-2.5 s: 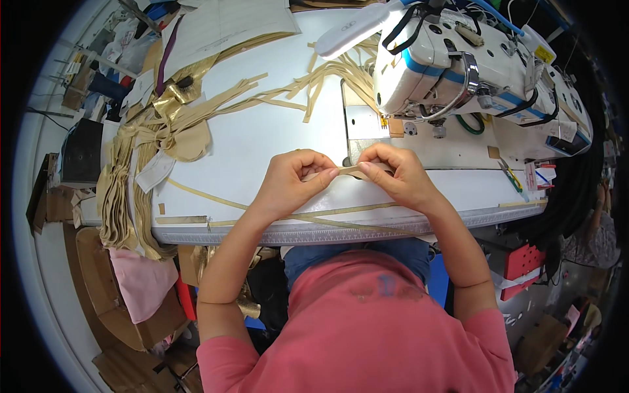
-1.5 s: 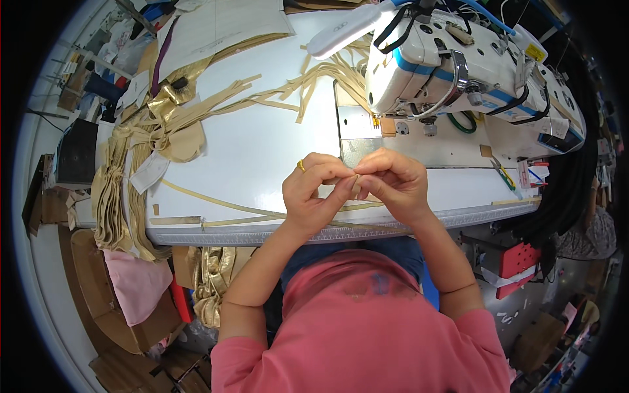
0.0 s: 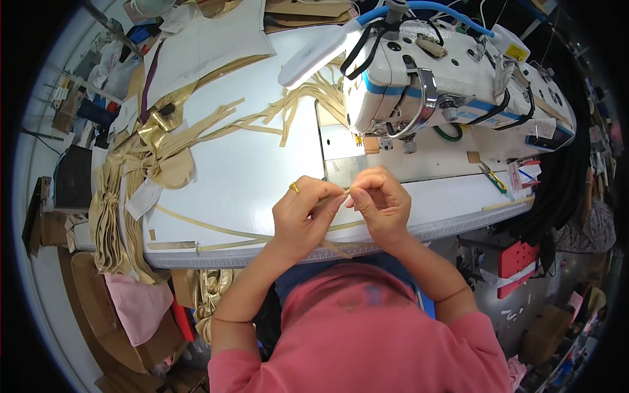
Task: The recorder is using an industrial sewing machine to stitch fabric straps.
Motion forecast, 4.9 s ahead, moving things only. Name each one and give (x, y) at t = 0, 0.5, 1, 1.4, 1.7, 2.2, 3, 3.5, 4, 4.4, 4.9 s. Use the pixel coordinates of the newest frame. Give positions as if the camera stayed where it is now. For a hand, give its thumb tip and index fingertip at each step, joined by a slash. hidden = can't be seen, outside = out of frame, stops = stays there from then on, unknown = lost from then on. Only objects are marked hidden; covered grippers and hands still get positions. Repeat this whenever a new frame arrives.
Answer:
beige fabric strap: (347, 193) (357, 157) (349, 155) (355, 155) (357, 144) (354, 142) (353, 142) (353, 141) (350, 139) (349, 136) (329, 125)
left hand: (341, 197)/(337, 190) (352, 158)/(343, 159) (334, 151)/(332, 145) (343, 167)/(352, 156) (345, 153)/(350, 146) (343, 149)/(349, 141) (343, 146)/(347, 142) (343, 148)/(348, 142) (341, 145)/(347, 140) (340, 143)/(345, 138) (339, 139)/(340, 135)
right hand: (353, 192)/(355, 189) (375, 171)/(372, 161) (366, 170)/(362, 162) (367, 169)/(362, 158) (369, 167)/(362, 151) (368, 167)/(362, 149) (395, 145)/(396, 150) (398, 144)/(397, 149) (395, 153)/(394, 140) (394, 155)/(396, 141) (391, 151)/(392, 140)

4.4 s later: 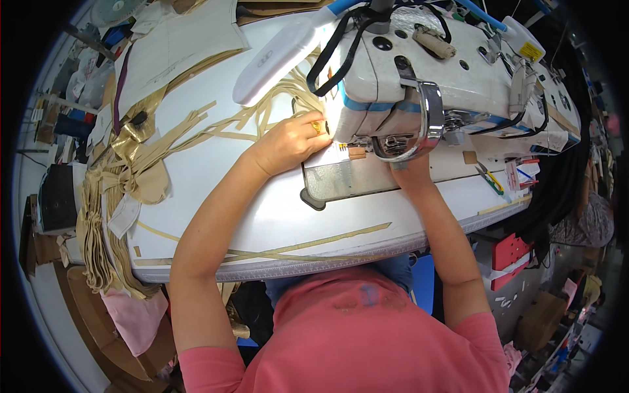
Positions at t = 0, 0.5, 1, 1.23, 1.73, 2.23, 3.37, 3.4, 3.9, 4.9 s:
beige fabric strap: (331, 139) (307, 129) (281, 119) stops
beige fabric strap: hidden hidden hidden hidden hidden (154, 169) (261, 206) (268, 207) (299, 201) (313, 194)
left hand: (322, 146)/(328, 139) (321, 141)/(322, 136) (161, 138)/(160, 133) (137, 162)/(135, 159) (162, 159)/(161, 150) (149, 174)/(147, 166) (246, 210)/(254, 197) (246, 211)/(255, 199) (262, 197)/(272, 204) (266, 207)/(266, 211)
right hand: (383, 154)/(385, 139) (379, 149)/(381, 138) (378, 142)/(386, 133) (378, 141)/(384, 132) (378, 140)/(379, 133) (381, 139)/(380, 134) (300, 210)/(289, 192) (309, 210)/(299, 191) (344, 189)/(343, 194) (359, 174)/(359, 183)

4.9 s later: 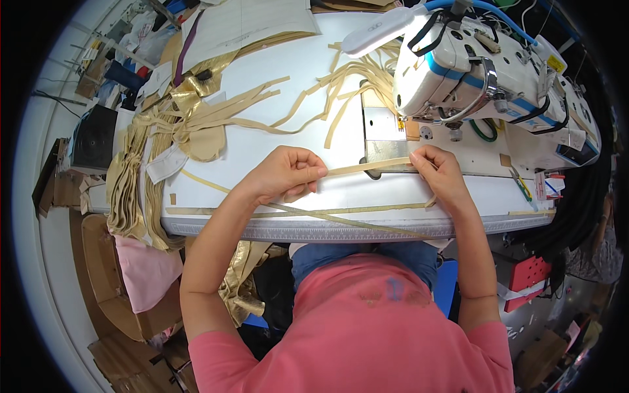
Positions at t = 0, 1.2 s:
beige fabric strap: (370, 166) (385, 176)
left hand: (324, 171)/(323, 176) (382, 180)/(376, 173)
right hand: (413, 155)/(410, 165) (390, 181)/(389, 171)

